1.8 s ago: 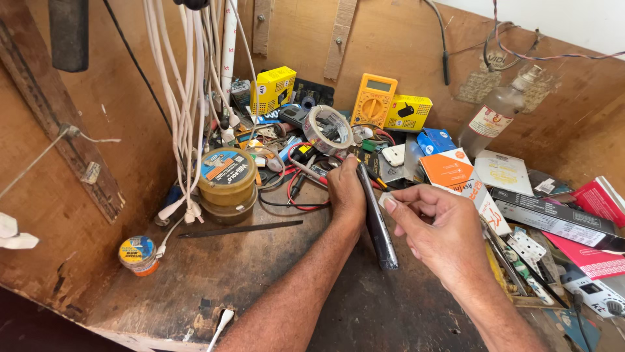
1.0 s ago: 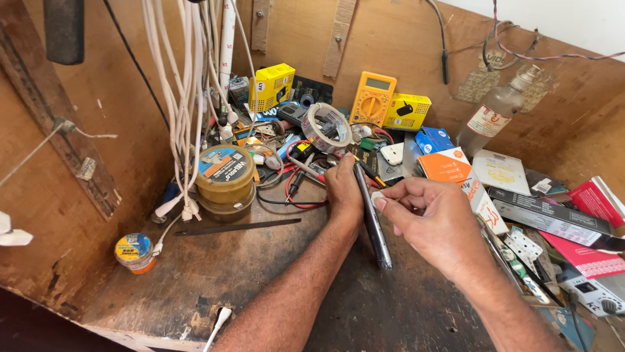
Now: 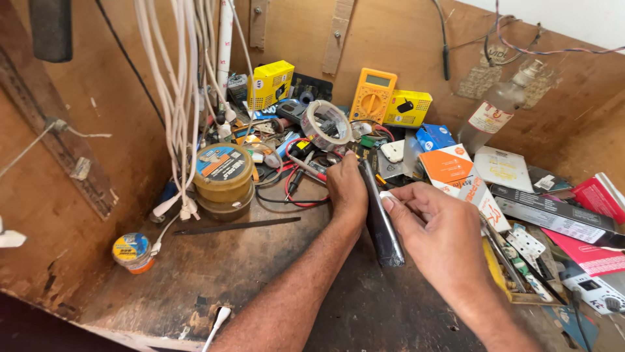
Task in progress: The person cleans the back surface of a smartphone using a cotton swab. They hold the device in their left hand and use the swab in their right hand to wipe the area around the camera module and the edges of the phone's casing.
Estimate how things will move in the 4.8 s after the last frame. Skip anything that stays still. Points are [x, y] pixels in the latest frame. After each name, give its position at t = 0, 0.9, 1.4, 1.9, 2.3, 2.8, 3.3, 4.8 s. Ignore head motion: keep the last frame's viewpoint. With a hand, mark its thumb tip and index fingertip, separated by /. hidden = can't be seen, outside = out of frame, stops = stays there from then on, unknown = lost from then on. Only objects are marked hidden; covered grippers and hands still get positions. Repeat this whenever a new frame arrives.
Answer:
dark grey smartphone: [382, 215] [392, 220] [398, 221] [389, 212] [400, 186] [374, 167] [370, 169] [377, 176]
flat metal pry tool with white and blue label: [406, 210] [410, 213] [426, 225] [431, 253] [442, 228] [418, 213] [408, 208] [405, 226]
left hand: [349, 152]/[362, 174] [358, 152]/[368, 172] [371, 152]/[378, 175] [354, 147]/[363, 169] [370, 136]/[396, 152] [366, 127]/[376, 149] [357, 136]/[381, 157] [364, 141]/[375, 175]
right hand: [388, 202]/[391, 197] [407, 208]/[406, 208] [430, 219]/[426, 216] [396, 265]/[409, 250] [410, 221]/[423, 233] [412, 196]/[398, 202] [391, 202]/[386, 201] [386, 218]/[389, 217]

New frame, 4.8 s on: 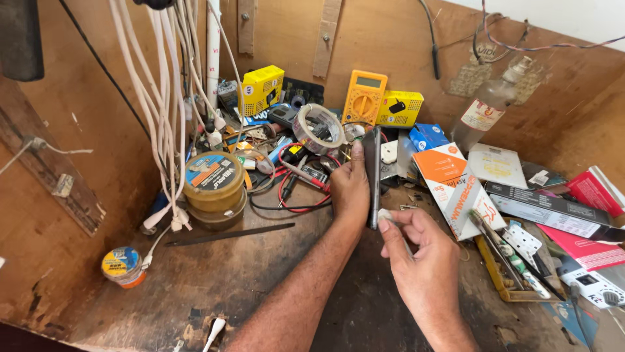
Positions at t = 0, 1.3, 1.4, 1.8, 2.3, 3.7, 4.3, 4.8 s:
dark grey smartphone: [373, 178] [378, 179] [376, 178] [378, 176] [382, 179] [418, 195] [395, 202] [376, 169]
flat metal pry tool with white and blue label: [399, 233] [428, 230] [430, 238] [417, 241] [417, 241] [417, 241] [427, 243] [431, 222]
left hand: [358, 144]/[371, 177] [345, 151]/[386, 159] [345, 150]/[381, 159] [345, 147]/[386, 160] [346, 144]/[392, 163] [392, 149]/[402, 178] [421, 190]/[399, 169] [395, 163]/[357, 133]
right hand: [383, 222]/[386, 220] [423, 231]/[429, 221] [417, 233]/[426, 221] [419, 204]/[417, 185] [418, 205]/[413, 184] [461, 207]/[460, 191] [421, 225]/[427, 221] [426, 209]/[434, 213]

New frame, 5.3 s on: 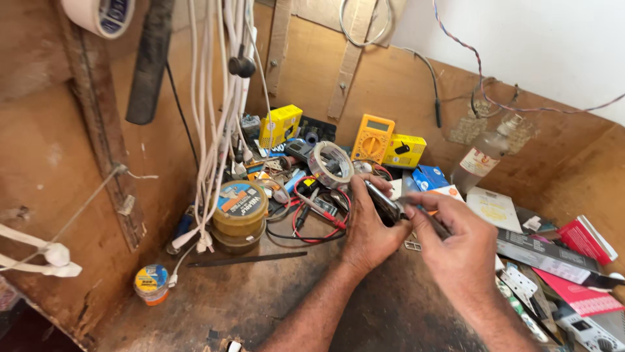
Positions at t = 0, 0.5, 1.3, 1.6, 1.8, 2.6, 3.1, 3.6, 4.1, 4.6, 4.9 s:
dark grey smartphone: [383, 203] [382, 202] [388, 204] [389, 204] [390, 204] [395, 204] [396, 205] [399, 204] [402, 205] stops
flat metal pry tool with white and blue label: [430, 221] [424, 224] [442, 221] [444, 223] [444, 225] [437, 229] [437, 236] [448, 231] [458, 226] [452, 211] [448, 203]
left hand: [412, 212]/[380, 184] [407, 214]/[375, 183] [416, 213]/[379, 181] [418, 214]/[382, 182] [418, 214]/[384, 181] [421, 216]/[386, 179] [420, 218]/[387, 179] [429, 213]/[384, 176] [424, 214]/[387, 182] [429, 210]/[389, 182] [422, 208]/[389, 183]
right hand: [412, 210]/[413, 197] [410, 220]/[413, 202] [421, 214]/[420, 200] [419, 214]/[421, 201] [419, 216]/[421, 200] [423, 218]/[427, 203] [425, 220]/[426, 205] [429, 226]/[425, 206] [435, 212]/[433, 199] [429, 228]/[423, 196] [431, 203]/[428, 193]

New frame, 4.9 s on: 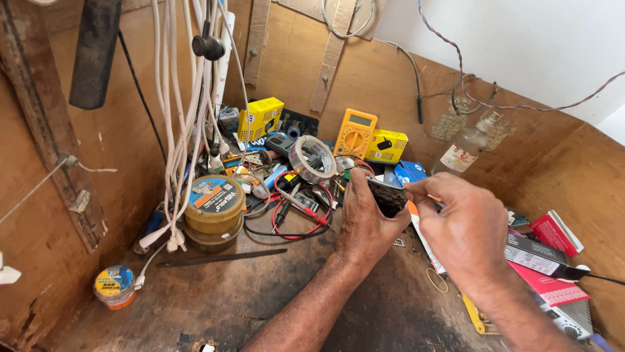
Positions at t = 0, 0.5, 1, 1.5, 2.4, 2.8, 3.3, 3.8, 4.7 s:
dark grey smartphone: [388, 198] [393, 201] [403, 205] [411, 215] [420, 220] [397, 209] [375, 210] stops
flat metal pry tool with white and blue label: [434, 198] [437, 218] [450, 226] [470, 234] [475, 243] [457, 227] [430, 230] stops
left hand: [405, 203]/[373, 178] [407, 214]/[381, 178] [412, 221]/[393, 171] [411, 239]/[419, 184] [419, 244]/[436, 193] [392, 214]/[420, 182] [381, 232]/[387, 189] [386, 236]/[392, 190] [386, 240]/[399, 193]
right hand: [414, 198]/[411, 188] [424, 212]/[424, 201] [436, 218]/[438, 208] [448, 228]/[450, 218] [456, 235]/[460, 226] [437, 217]/[438, 211] [414, 224]/[413, 220] stops

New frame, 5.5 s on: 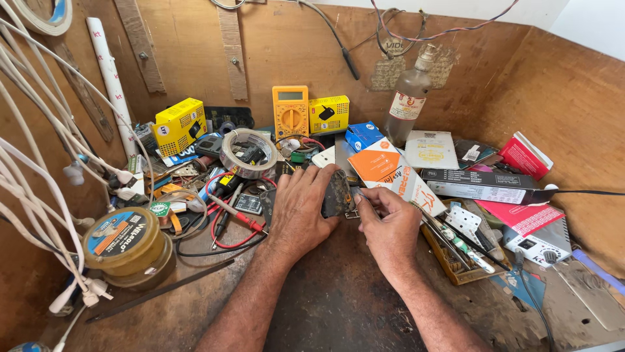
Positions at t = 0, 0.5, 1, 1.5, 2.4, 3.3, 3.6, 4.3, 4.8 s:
dark grey smartphone: [320, 196] [316, 202] [326, 188] [324, 206] [317, 213] [321, 213] [323, 215] [324, 214] [332, 212]
flat metal pry tool with white and blue label: [374, 205] [376, 202] [385, 213] [367, 199] [388, 251] stops
left hand: [335, 217]/[335, 169] [336, 226]/[341, 171] [342, 210]/[332, 154] [314, 161]/[342, 173] [306, 170]/[331, 176] [312, 172]/[333, 177] [313, 174]/[335, 181] [304, 170]/[336, 182] [305, 168]/[343, 185]
right hand: [358, 198]/[357, 195] [358, 195]/[358, 196] [377, 192]/[376, 190] [367, 207]/[375, 198] [305, 271]/[308, 157] [306, 273]/[315, 159] [308, 275]/[317, 164] [311, 272]/[330, 162] [319, 268]/[344, 165]

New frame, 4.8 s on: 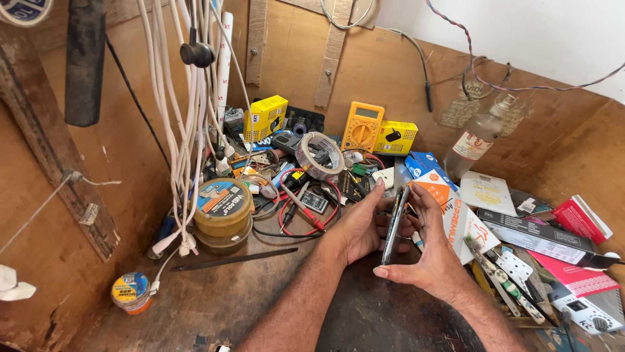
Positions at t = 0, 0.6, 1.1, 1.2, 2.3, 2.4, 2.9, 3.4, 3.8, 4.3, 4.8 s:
dark grey smartphone: [395, 226] [393, 225] [387, 220] [382, 211] [389, 210] [390, 211] [400, 209] stops
left hand: [377, 181]/[407, 205] [391, 190]/[407, 198] [378, 179]/[403, 196] [364, 173]/[387, 181] [370, 180]/[388, 180] [372, 181]/[391, 181] [375, 181]/[391, 181] [370, 181]/[388, 179] [369, 179]/[385, 177] [367, 176]/[397, 186] [360, 180]/[394, 189]
right hand: [378, 273]/[419, 186] [374, 271]/[412, 179] [372, 247]/[413, 181] [383, 225]/[406, 202] [373, 225]/[395, 220] [375, 223]/[394, 220] [381, 222]/[405, 221] [383, 221]/[414, 218] [384, 221]/[414, 217] [380, 225]/[412, 219] [381, 223]/[418, 217]

